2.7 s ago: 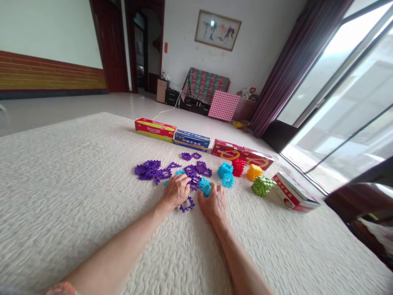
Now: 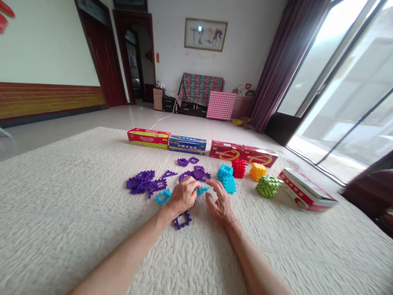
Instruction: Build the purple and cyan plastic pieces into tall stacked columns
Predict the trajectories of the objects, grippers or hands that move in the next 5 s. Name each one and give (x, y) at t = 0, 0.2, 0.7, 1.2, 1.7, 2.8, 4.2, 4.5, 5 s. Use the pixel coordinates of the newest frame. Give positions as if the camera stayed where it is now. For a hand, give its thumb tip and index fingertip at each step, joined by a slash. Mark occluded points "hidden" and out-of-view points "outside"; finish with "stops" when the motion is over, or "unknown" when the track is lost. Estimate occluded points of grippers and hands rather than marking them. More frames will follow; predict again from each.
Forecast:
cyan square piece: (199, 191) (202, 193) (203, 197) (229, 184) stops
cyan square piece: (163, 197) (163, 197) (163, 197) (163, 197) (163, 197) (163, 197) (193, 191) (203, 194) (202, 196)
cyan triangle piece: hidden hidden hidden hidden hidden hidden (202, 194) (211, 203) (215, 205)
left hand: (193, 189)/(201, 189) (195, 198)/(203, 191) (191, 200)/(203, 182) (194, 202)/(204, 185) (193, 202)/(204, 189) (193, 200)/(205, 187) (191, 193)/(192, 197) (205, 197)/(203, 204) (205, 199)/(205, 203)
right hand: (209, 194)/(205, 183) (204, 198)/(200, 187) (204, 206)/(197, 190) (230, 194)/(231, 177) (233, 199)/(230, 177) (225, 189)/(227, 177) (215, 209)/(212, 191) (217, 208)/(214, 201) (216, 212)/(212, 196)

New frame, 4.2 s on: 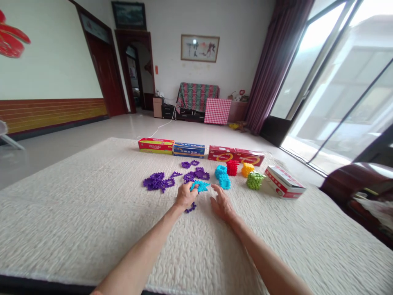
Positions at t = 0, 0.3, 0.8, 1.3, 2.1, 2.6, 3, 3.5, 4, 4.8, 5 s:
cyan square piece: (196, 187) (204, 188) (204, 189) (206, 191) (207, 192) (207, 191) (206, 191) (212, 198) (215, 196) (225, 186) (226, 185)
cyan triangle piece: (203, 188) (210, 194) (213, 195) (227, 185) (225, 187) (225, 187) (228, 184) (228, 184) (228, 184) hidden hidden
left hand: (194, 187)/(195, 190) (205, 190)/(204, 195) (206, 191)/(205, 195) (208, 191)/(209, 193) (208, 191)/(208, 194) (207, 191)/(209, 194) (205, 192)/(208, 188) (199, 196)/(206, 185) (193, 190)/(199, 185) (195, 190)/(200, 187) (197, 188)/(202, 187)
right hand: (213, 198)/(210, 185) (215, 197)/(212, 192) (214, 201)/(211, 188) (231, 189)/(227, 180) (231, 192)/(225, 185) (227, 191)/(224, 182) (219, 193)/(215, 184) (222, 203)/(210, 193) (221, 204)/(211, 190) (229, 194)/(224, 180) (225, 193)/(219, 183)

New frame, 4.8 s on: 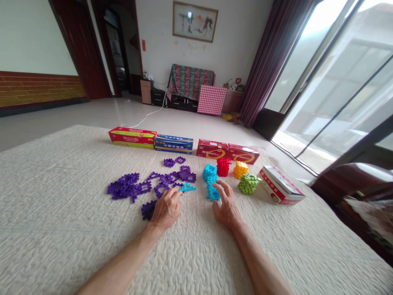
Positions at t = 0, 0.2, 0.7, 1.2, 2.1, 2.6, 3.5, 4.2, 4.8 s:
cyan triangle piece: (187, 188) (187, 188) (191, 188) (199, 201) (199, 202) (214, 195) (216, 198) stops
bunch of purple pieces: (179, 176) (179, 176) (179, 176) (179, 176) (179, 176) (179, 176) (179, 176) (164, 172) (160, 172)
left hand: (176, 198)/(183, 193) (179, 196)/(186, 193) (185, 190)/(192, 192) (193, 205)/(200, 203) (190, 205)/(195, 207) (193, 203)/(198, 202) (182, 196)/(191, 193) (170, 183)/(169, 173) (164, 179)/(163, 173)
right hand: (218, 202)/(212, 186) (213, 203)/(206, 191) (201, 210)/(193, 208) (201, 207)/(197, 195) (203, 207)/(194, 195) (220, 200)/(213, 189) (200, 208)/(188, 199) (182, 172)/(183, 168) (176, 158)/(176, 155)

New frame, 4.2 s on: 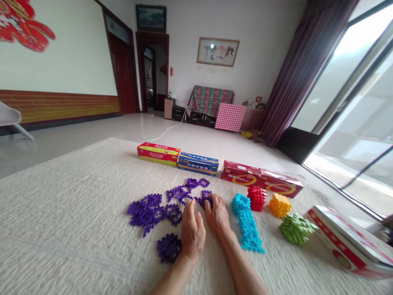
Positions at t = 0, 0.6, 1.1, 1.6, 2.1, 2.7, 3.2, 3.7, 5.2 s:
purple square piece: (192, 183) (192, 183) (189, 190) hidden hidden hidden hidden hidden hidden
purple square piece: (204, 183) (202, 181) (195, 189) (199, 192) hidden hidden hidden hidden hidden
bunch of purple pieces: (190, 199) (184, 198) (187, 202) (186, 205) (183, 203) (181, 207) (182, 202) (180, 197) (177, 194)
left hand: (195, 213)/(194, 200) (189, 209)/(187, 199) (185, 204)/(183, 196) (181, 201)/(179, 193) (182, 202)/(182, 194) (181, 224)/(182, 206) (176, 218)/(179, 204) (189, 202)/(188, 191) (189, 195)/(194, 194)
right hand: (208, 200)/(208, 194) (200, 181)/(199, 177) (194, 190)/(190, 187) (200, 193)/(196, 186) (199, 200)/(194, 196) (198, 206)/(194, 201) (196, 208)/(191, 201) (202, 205)/(198, 198) (208, 209)/(202, 198)

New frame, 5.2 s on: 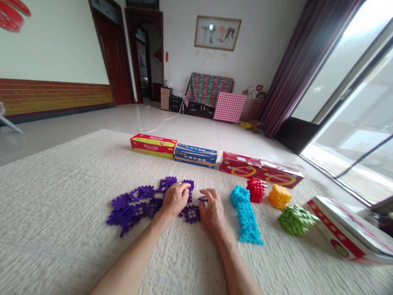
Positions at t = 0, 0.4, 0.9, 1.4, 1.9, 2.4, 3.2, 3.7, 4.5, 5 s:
purple window square piece: (203, 198) (205, 203) (207, 196) (204, 189) (205, 189) (207, 190) hidden hidden hidden hidden
purple square piece: (188, 185) (188, 185) (188, 185) (188, 185) (188, 185) (202, 206) (207, 190) stops
bunch of purple pieces: (172, 189) (163, 182) (163, 182) (163, 182) (163, 182) (163, 182) (163, 182) (161, 181) (165, 182) (165, 181)
left hand: (186, 189)/(192, 187) (196, 206)/(200, 192) (193, 212)/(194, 191) (190, 210)/(189, 192) (182, 206)/(183, 191) (185, 201)/(187, 189) (182, 194)/(186, 186) (178, 188)/(183, 182) (173, 189)/(179, 187) (178, 193)/(182, 193)
right hand: (206, 203)/(200, 191) (212, 213)/(201, 195) (209, 203)/(202, 192) (202, 192)/(194, 180) (193, 189)/(185, 182) (208, 206)/(203, 197) (214, 197)/(204, 186) (213, 196)/(206, 185) (186, 203)/(180, 190) (189, 200)/(189, 190)

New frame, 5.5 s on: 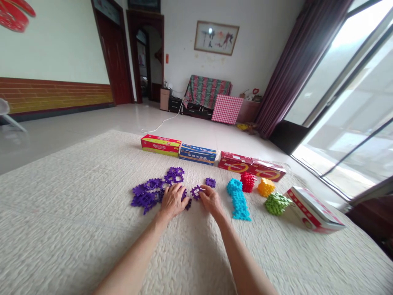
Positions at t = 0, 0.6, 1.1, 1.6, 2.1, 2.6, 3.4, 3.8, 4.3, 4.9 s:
purple square piece: (197, 193) (201, 195) (203, 194) (211, 181) (210, 181) (210, 181) (210, 181) (210, 181) hidden hidden
purple window square piece: (187, 203) (187, 203) (187, 203) (187, 203) (186, 201) (206, 190) (197, 198) (196, 199) (209, 180) (210, 180)
left hand: (187, 197)/(187, 189) (188, 196)/(188, 189) (188, 195)/(187, 188) (188, 195)/(188, 188) (175, 188)/(181, 181) (174, 189)/(182, 183) (175, 189)/(183, 183) (175, 189)/(183, 184) (175, 189)/(183, 184) (175, 187)/(181, 181)
right hand: (202, 193)/(200, 188) (198, 199)/(203, 189) (204, 198)/(203, 188) (212, 184)/(211, 175) (186, 207)/(185, 193) (207, 198)/(202, 182) (196, 202)/(198, 190) (203, 207)/(193, 194) (210, 185)/(208, 175) (191, 192)/(188, 185)

